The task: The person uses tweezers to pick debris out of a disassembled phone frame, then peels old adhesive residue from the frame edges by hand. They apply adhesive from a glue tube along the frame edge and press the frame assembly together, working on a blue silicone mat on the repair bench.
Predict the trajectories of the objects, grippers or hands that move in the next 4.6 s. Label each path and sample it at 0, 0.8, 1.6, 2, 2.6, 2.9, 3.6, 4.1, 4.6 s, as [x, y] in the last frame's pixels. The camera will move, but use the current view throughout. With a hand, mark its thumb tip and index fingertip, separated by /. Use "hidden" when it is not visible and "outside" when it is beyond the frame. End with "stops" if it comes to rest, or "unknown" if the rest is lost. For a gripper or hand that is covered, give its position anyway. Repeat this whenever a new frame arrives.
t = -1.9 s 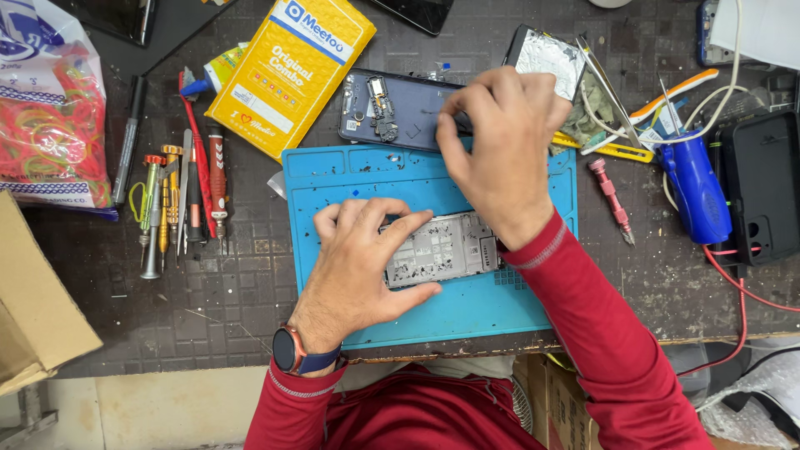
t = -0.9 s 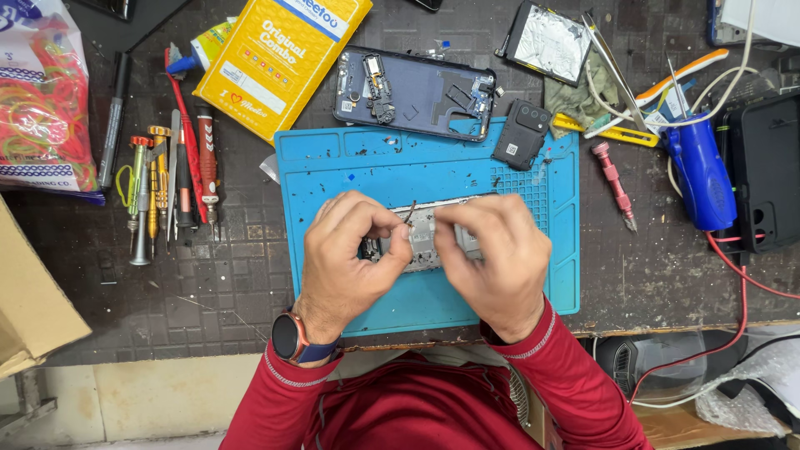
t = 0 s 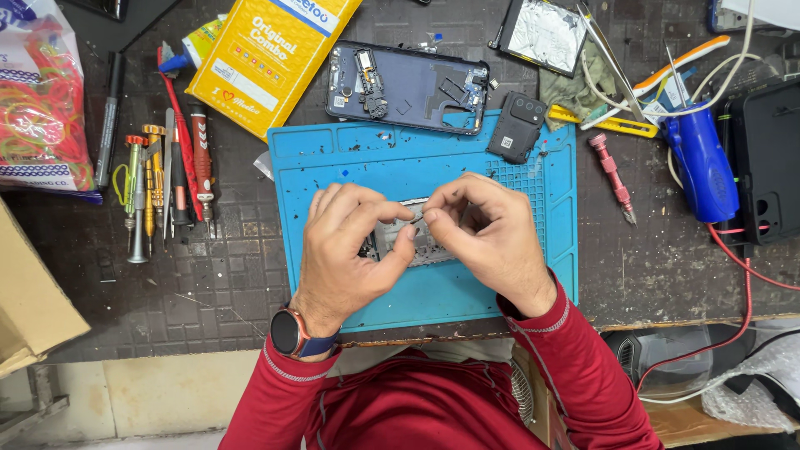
small thin flex cable strip: [418, 217] [409, 226] [404, 231] [405, 213] [414, 224] [414, 226] [406, 229] [413, 226] [418, 223]
left hand: [407, 230]/[402, 217] [400, 233]/[398, 225] [396, 242]/[397, 231] [396, 223]/[390, 218] [410, 233]/[406, 223] [411, 237]/[405, 228] [406, 236]/[397, 221] [414, 231]/[399, 240] [418, 228]/[402, 237]
right hand: [431, 214]/[433, 213] [419, 228]/[421, 221] [416, 233]/[420, 225] [426, 220]/[429, 210] [423, 227]/[426, 223] [423, 230]/[426, 227] [409, 237]/[417, 224] [412, 231]/[423, 218] [422, 221]/[429, 211]

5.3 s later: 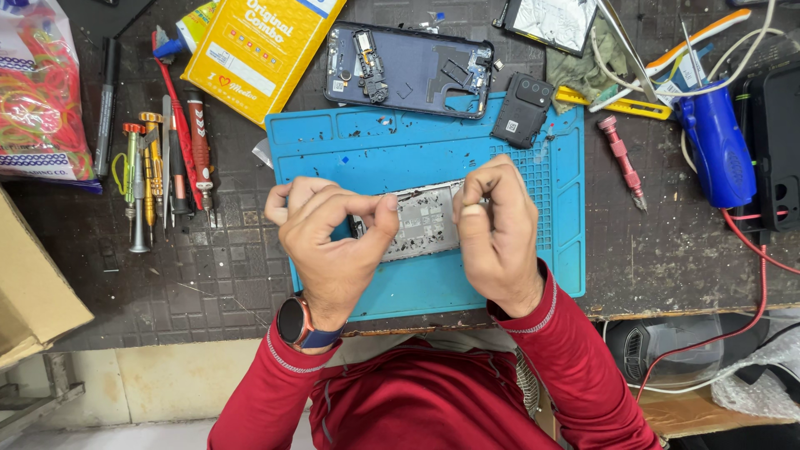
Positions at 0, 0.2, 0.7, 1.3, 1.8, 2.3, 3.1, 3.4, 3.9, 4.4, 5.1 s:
small thin flex cable strip: [408, 196] [405, 200] [400, 207] [426, 224] [431, 222] [434, 226] [431, 223] [431, 220] [438, 228] [439, 230] [426, 208]
left hand: [394, 199]/[377, 217] [389, 195]/[371, 217] [386, 202]/[368, 221] [422, 231]/[415, 221] [429, 229]/[418, 223] [432, 234]/[419, 230] [429, 228]/[416, 225] [428, 226]/[417, 219] [433, 231]/[427, 223] [437, 236]/[424, 232] [422, 218]/[410, 218]
right hand: [471, 203]/[471, 205] [493, 214]/[487, 229] [477, 184]/[491, 158] [432, 226]/[435, 218] [435, 224]/[438, 216] [440, 225]/[440, 219] [440, 225]/[439, 216] [432, 225]/[439, 216] [440, 229]/[442, 222] [442, 227]/[444, 221] [433, 219]/[434, 199]

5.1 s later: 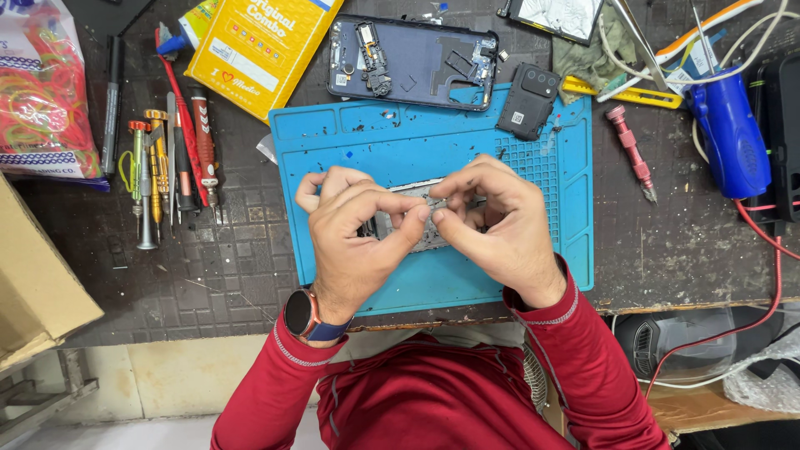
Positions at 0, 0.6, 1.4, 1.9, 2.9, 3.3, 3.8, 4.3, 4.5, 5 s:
small thin flex cable strip: [431, 202] [449, 212] [453, 216] [431, 203] [453, 208] [448, 213] [422, 206] [405, 187] [423, 198] [428, 209]
left hand: [427, 213]/[415, 213] [435, 219]/[426, 212] [442, 227]/[430, 223] [428, 214]/[415, 212] [442, 222]/[428, 223] [442, 222]/[422, 235] [416, 213]/[402, 223] [397, 206]/[385, 215] [411, 212]/[400, 217] [419, 217]/[410, 213]
right hand: [438, 214]/[439, 193] [446, 219]/[447, 210] [449, 220]/[450, 214] [452, 203]/[450, 178] [453, 209]/[449, 211] [446, 219]/[448, 215] [510, 186]/[506, 195] [568, 163]/[572, 148] [469, 185]/[477, 160] [446, 208]/[447, 203]

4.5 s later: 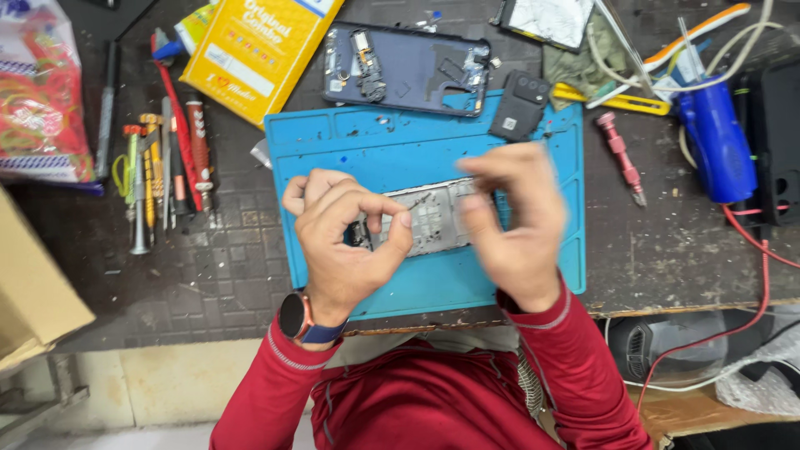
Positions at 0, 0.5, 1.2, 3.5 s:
small thin flex cable strip: [418, 202] [423, 214] [432, 216] [420, 147]
left hand: [406, 217]/[395, 222] [413, 221]/[405, 217] [423, 226]/[415, 222] outside
right hand: [463, 189]/[470, 165] [440, 213]/[441, 207] [445, 210]/[447, 208] unknown

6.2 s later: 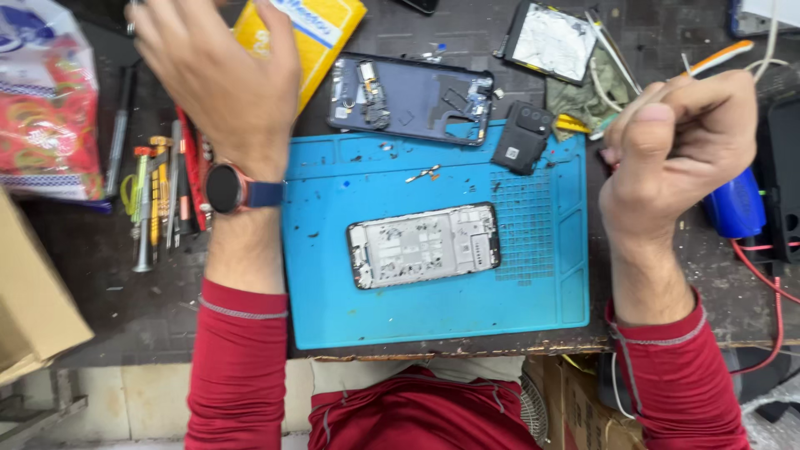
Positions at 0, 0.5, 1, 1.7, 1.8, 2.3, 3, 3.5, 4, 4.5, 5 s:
black, yellow and silver glue tube: hidden hidden hidden [512, 161] [508, 156] [500, 150] [439, 78] [437, 77] [471, 104] [541, 172] [584, 142]
black glue tube cap: hidden hidden hidden [400, 182] [397, 181] hidden hidden hidden hidden hidden [460, 187]
right hand: [660, 104]/[670, 116] [624, 97]/[647, 114] [573, 135]/[601, 111] [614, 143]/[540, 136] [604, 147]/[535, 134] [546, 162]/[538, 84] [484, 141]/[477, 124] [500, 122]/[504, 114] [556, 105]/[587, 67] [533, 214]/[512, 135] [609, 169]/[561, 137]

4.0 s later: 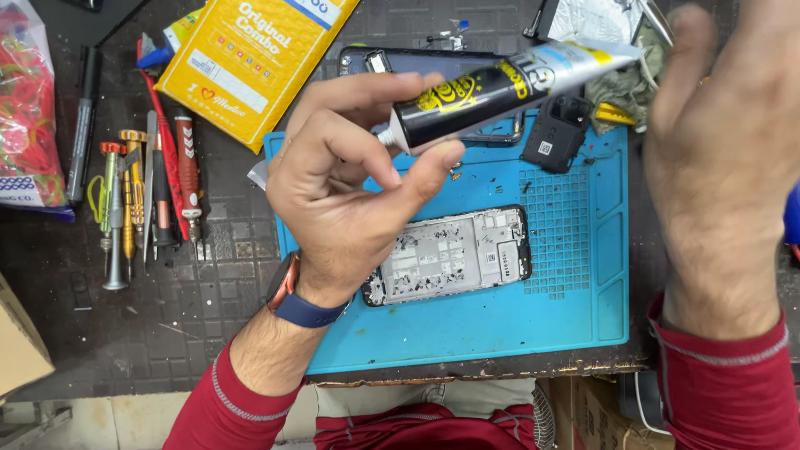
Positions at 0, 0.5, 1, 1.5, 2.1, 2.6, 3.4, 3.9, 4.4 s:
black, yellow and silver glue tube: [502, 90] [582, 171] [630, 135] [632, 134] [629, 141] [641, 124] [634, 128] [739, 89] [625, 190]
black glue tube cap: hidden hidden [482, 188] [487, 199] [495, 195] [501, 192] [499, 199] [475, 181] [464, 173]
left hand: [447, 155]/[386, 172] [495, 213]/[438, 204] [507, 203]/[503, 153] [510, 211]/[498, 186] [504, 221]/[481, 226] [504, 217]/[485, 179] [503, 222]/[481, 211] [481, 196]/[459, 187] [464, 188]/[445, 180]
right hand: [596, 92]/[635, 48] [575, 220]/[540, 127] [664, 167]/[594, 130] [685, 151]/[591, 134] [707, 152]/[605, 150] [724, 136]/[620, 131] [704, 142]/[605, 139] outside/[677, 95] [650, 228]/[617, 155]

